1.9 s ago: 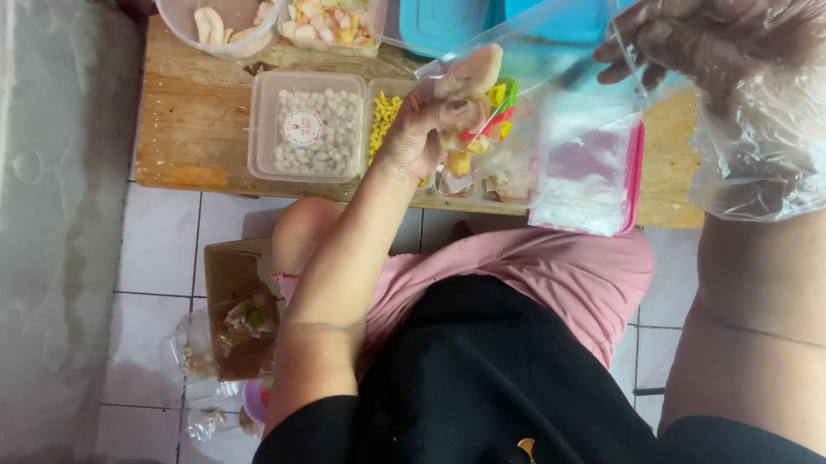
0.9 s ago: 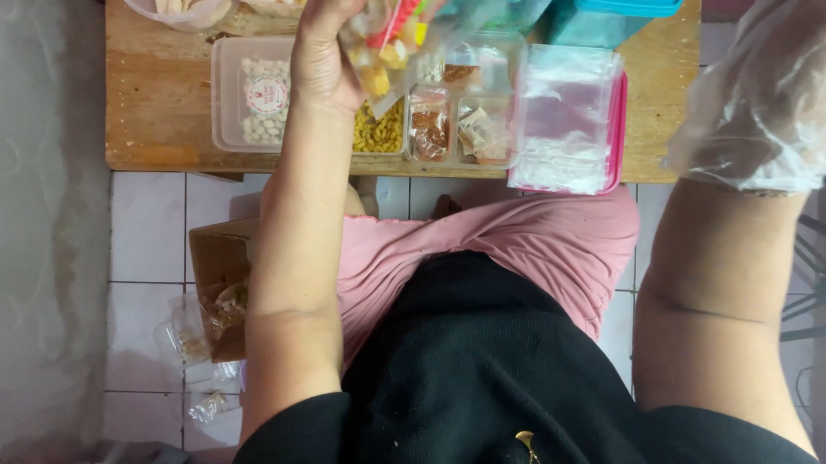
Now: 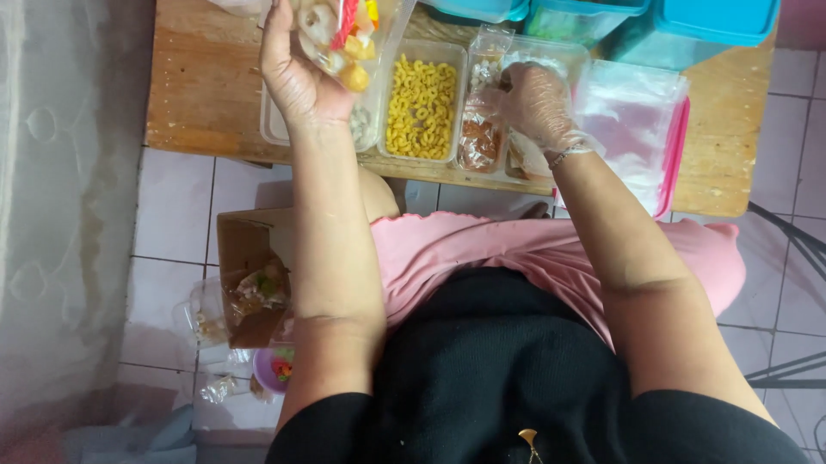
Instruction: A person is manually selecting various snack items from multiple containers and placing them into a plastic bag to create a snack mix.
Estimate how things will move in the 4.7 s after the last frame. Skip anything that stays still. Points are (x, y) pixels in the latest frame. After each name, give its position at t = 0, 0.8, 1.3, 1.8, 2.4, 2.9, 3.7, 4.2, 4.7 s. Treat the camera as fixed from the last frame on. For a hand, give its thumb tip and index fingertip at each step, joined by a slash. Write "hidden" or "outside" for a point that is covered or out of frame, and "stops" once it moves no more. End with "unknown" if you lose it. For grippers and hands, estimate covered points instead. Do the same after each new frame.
clear plastic snack bag: (351, 36) (325, 50) (345, 45) (374, 49) (377, 33) (395, 22) (273, 59) (311, 48) (430, 29)
left hand: (283, 10)/outside (247, 11)/outside (261, 13)/outside (300, 20)/outside (305, 10)/outside (329, 18)/outside (330, 61)/(427, 7) (370, 51)/(453, 25) (366, 38)/(389, 34)
right hand: (487, 99)/(505, 99) (536, 101)/(531, 96) (530, 117)/(527, 97) (560, 94)/(543, 90) (628, 51)/(618, 38) (652, 29)/(644, 19) (631, 46)/(627, 29) (638, 48)/(634, 36) (683, 51)/(678, 30)

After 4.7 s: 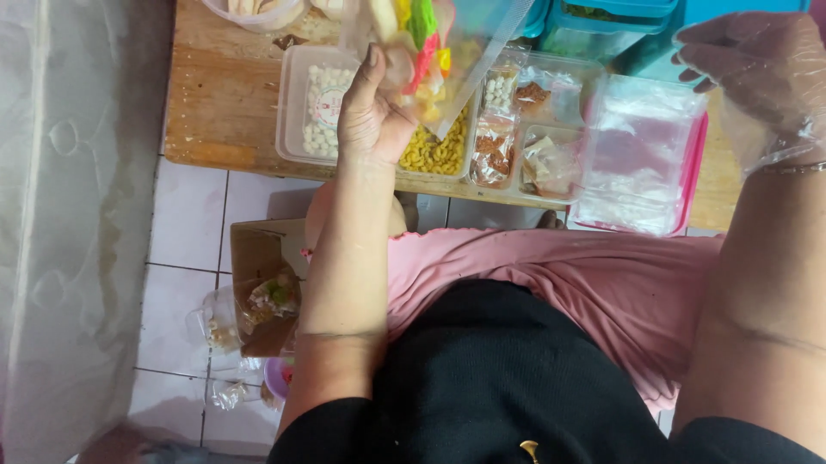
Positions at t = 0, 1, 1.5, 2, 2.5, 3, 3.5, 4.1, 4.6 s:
clear plastic snack bag: (432, 45) (438, 46) (430, 44) (490, 52) (365, 53) (357, 48) (420, 48) (504, 73) (521, 108)
small packet of white balls: (498, 88) (498, 88) (498, 88) (498, 88) (498, 88) (495, 82) (507, 86) (701, 4) (605, 68)
left hand: (370, 55)/(393, 51) (388, 57)/(398, 42) (393, 61)/(387, 32) (392, 55)/(400, 33) (331, 56)/(319, 23) (322, 58)/(317, 32) (371, 76)/(349, 24) (439, 102)/(435, 50) (449, 130)/(450, 90)
right hand: (689, 58)/(684, 37) (711, 20)/(732, 1) (646, 44)/(650, 27) (614, 13)/outside (539, 3)/(530, 7) (499, 77)/(516, 78) (526, 93)/(534, 89) outside (640, 68)/(652, 36)

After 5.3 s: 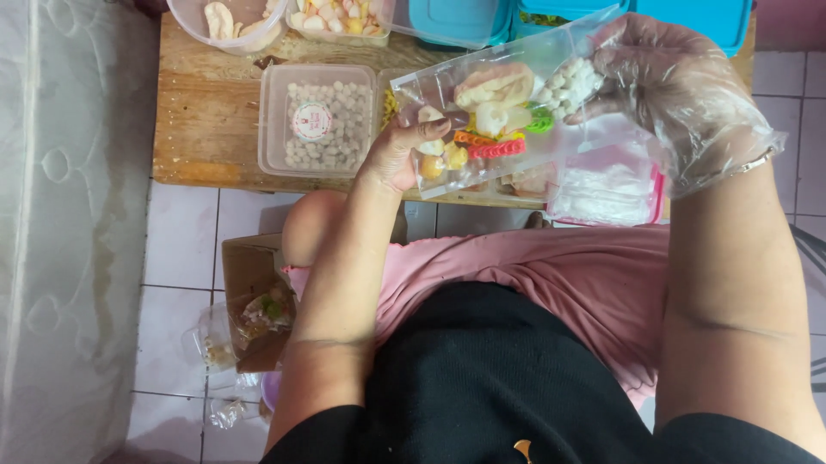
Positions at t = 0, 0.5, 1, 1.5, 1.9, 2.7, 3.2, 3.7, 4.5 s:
clear plastic snack bag: (510, 110) (501, 122) (510, 118) (495, 110) (417, 78) (393, 70) (396, 83) (434, 91) (452, 102)
small packet of white balls: (568, 85) (537, 122) (543, 129) (520, 112) (448, 60) (425, 43) (439, 77) (470, 106) (475, 122)
small packet of yellow macaroni: hidden hidden hidden hidden hidden hidden (666, 2) (552, 42) (467, 91)
left hand: (441, 127)/(435, 117) (443, 137)/(455, 106) (441, 124)/(449, 107) (422, 114)/(428, 97) (346, 89)/(344, 52) (335, 81)/(330, 53) (340, 100)/(337, 61) (368, 109)/(371, 73) (389, 115)/(391, 75)
right hand: (608, 57)/(603, 42) (564, 110)/(555, 95) (588, 110)/(580, 94) (612, 82)/(602, 56) (544, 90)/(535, 77) (470, 82)/(486, 72) (649, 44)/outside (561, 69)/(565, 16) (528, 84)/(514, 54)

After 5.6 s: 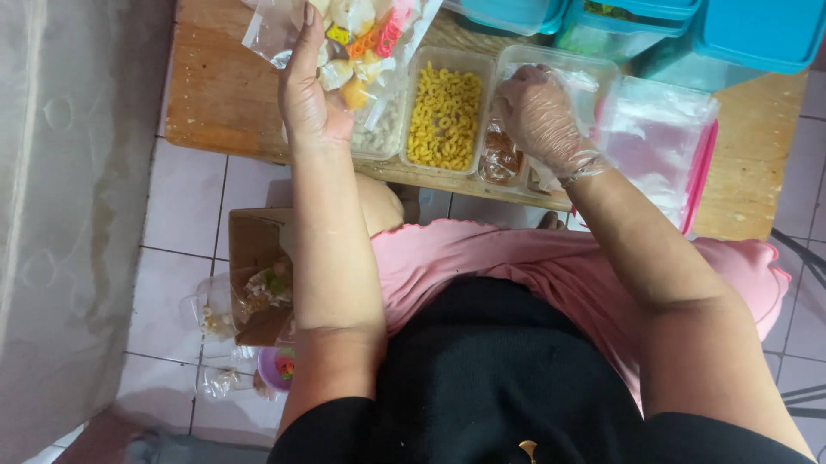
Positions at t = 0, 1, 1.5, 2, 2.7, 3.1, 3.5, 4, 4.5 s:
clear plastic snack bag: (355, 36) (341, 44) (391, 45) (432, 46) (507, 86) (531, 106) (538, 100) (543, 101) (537, 112)
small packet of white balls: hidden hidden hidden (484, 15) (540, 112) (539, 139) (550, 128) (555, 130) (537, 138)
small packet of yellow macaroni: hidden hidden hidden hidden (540, 73) (548, 101) (552, 90) (551, 93) (544, 101)
small red-brown seasoning sachet: (501, 157) (501, 157) (504, 144) (559, 130) (648, 89) (594, 135) (610, 97) (627, 104) (584, 137)
left hand: (311, 24)/(324, 8) (304, 27)/(316, 5) (344, 28)/(354, 12) (376, 43)/(384, 24) (444, 92)/(450, 56) (455, 104)/(464, 72) (457, 103)/(469, 68) stops
right hand: (507, 100)/(508, 104) (520, 123)/(528, 115) (504, 155)/(505, 139) (568, 118)/(569, 104) (655, 92)/(666, 87) (637, 139)/(618, 113) (639, 105)/(635, 81) (664, 100)/(661, 87) (629, 126)/(624, 117)

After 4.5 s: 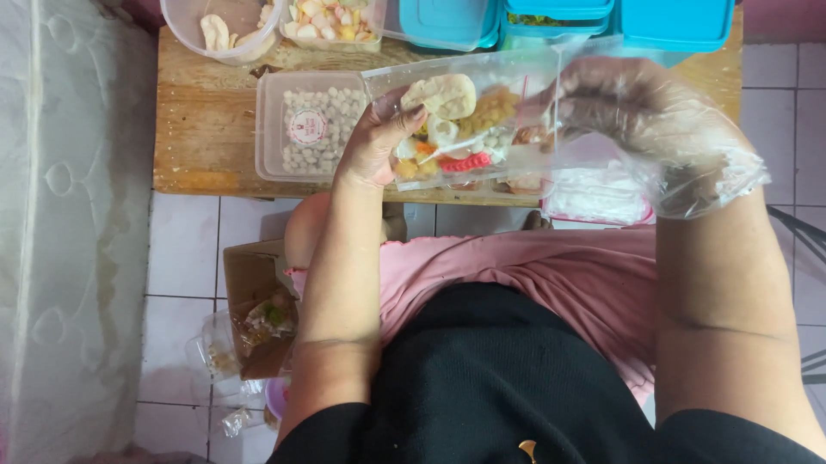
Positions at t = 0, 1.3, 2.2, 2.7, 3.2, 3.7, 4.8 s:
small packet of white balls: (494, 142) (480, 149) (479, 130) (475, 134) (476, 141) (479, 150) (476, 121)
small packet of yellow macaroni: (494, 107) (476, 115) (495, 84) (485, 93) (480, 97) (488, 105) (485, 89)
small red-brown seasoning sachet: (533, 134) (520, 144) (524, 106) (523, 130) (514, 131) (504, 145) (504, 134)
left hand: (417, 118)/(424, 90) (406, 118)/(417, 92) (401, 119)/(414, 103) (403, 123)/(414, 92) (404, 123)/(417, 93) (409, 124)/(426, 94) (397, 113)/(410, 79)
right hand: (562, 118)/(557, 111) (541, 134)/(516, 100) (547, 112)/(541, 86) (537, 127)/(522, 95) (560, 112)/(533, 89) (546, 161)/(522, 134) (570, 98)/(578, 83)

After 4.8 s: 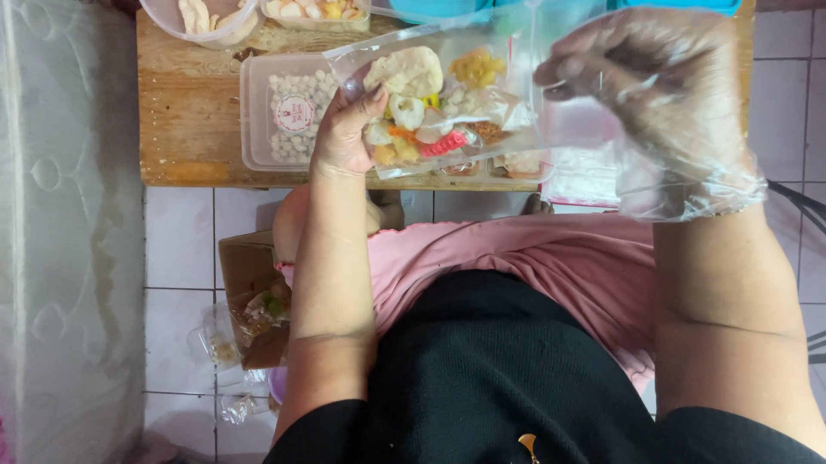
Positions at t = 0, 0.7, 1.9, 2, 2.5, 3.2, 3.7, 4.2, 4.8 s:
clear plastic snack bag: (465, 90) (434, 72) (466, 81) (473, 90) (481, 96) (487, 98) (484, 91) (485, 99) (474, 113)
small packet of white balls: (467, 103) (436, 60) (476, 90) (483, 102) (483, 109) hidden hidden hidden hidden
small packet of yellow macaroni: (476, 68) (444, 24) (485, 58) (494, 70) (498, 75) (505, 81) (508, 69) (511, 69) (503, 29)
small red-brown seasoning sachet: (497, 116) (478, 58) (515, 94) (517, 106) (511, 125) (497, 125) stops
small white seasoning sachet: hidden (511, 142) (641, 34) (598, 62) (539, 83) (532, 101) (524, 106) (522, 97) (500, 88)
left hand: (383, 97)/(396, 60) (358, 86)/(361, 45) (392, 97)/(401, 58) (402, 104)/(416, 67) (413, 106)/(423, 71) (420, 107)/(432, 73) (414, 106)/(427, 69) (413, 98)/(424, 62) (413, 106)/(420, 70)
right hand: (565, 76)/(574, 59) (520, 157)/(530, 140) (655, 48)/(676, 22) (620, 76)/(633, 50) (588, 85)/(570, 50) (567, 104)/(572, 77) (611, 121)/(593, 80) (584, 111)/(574, 93) (542, 89)/(534, 68)

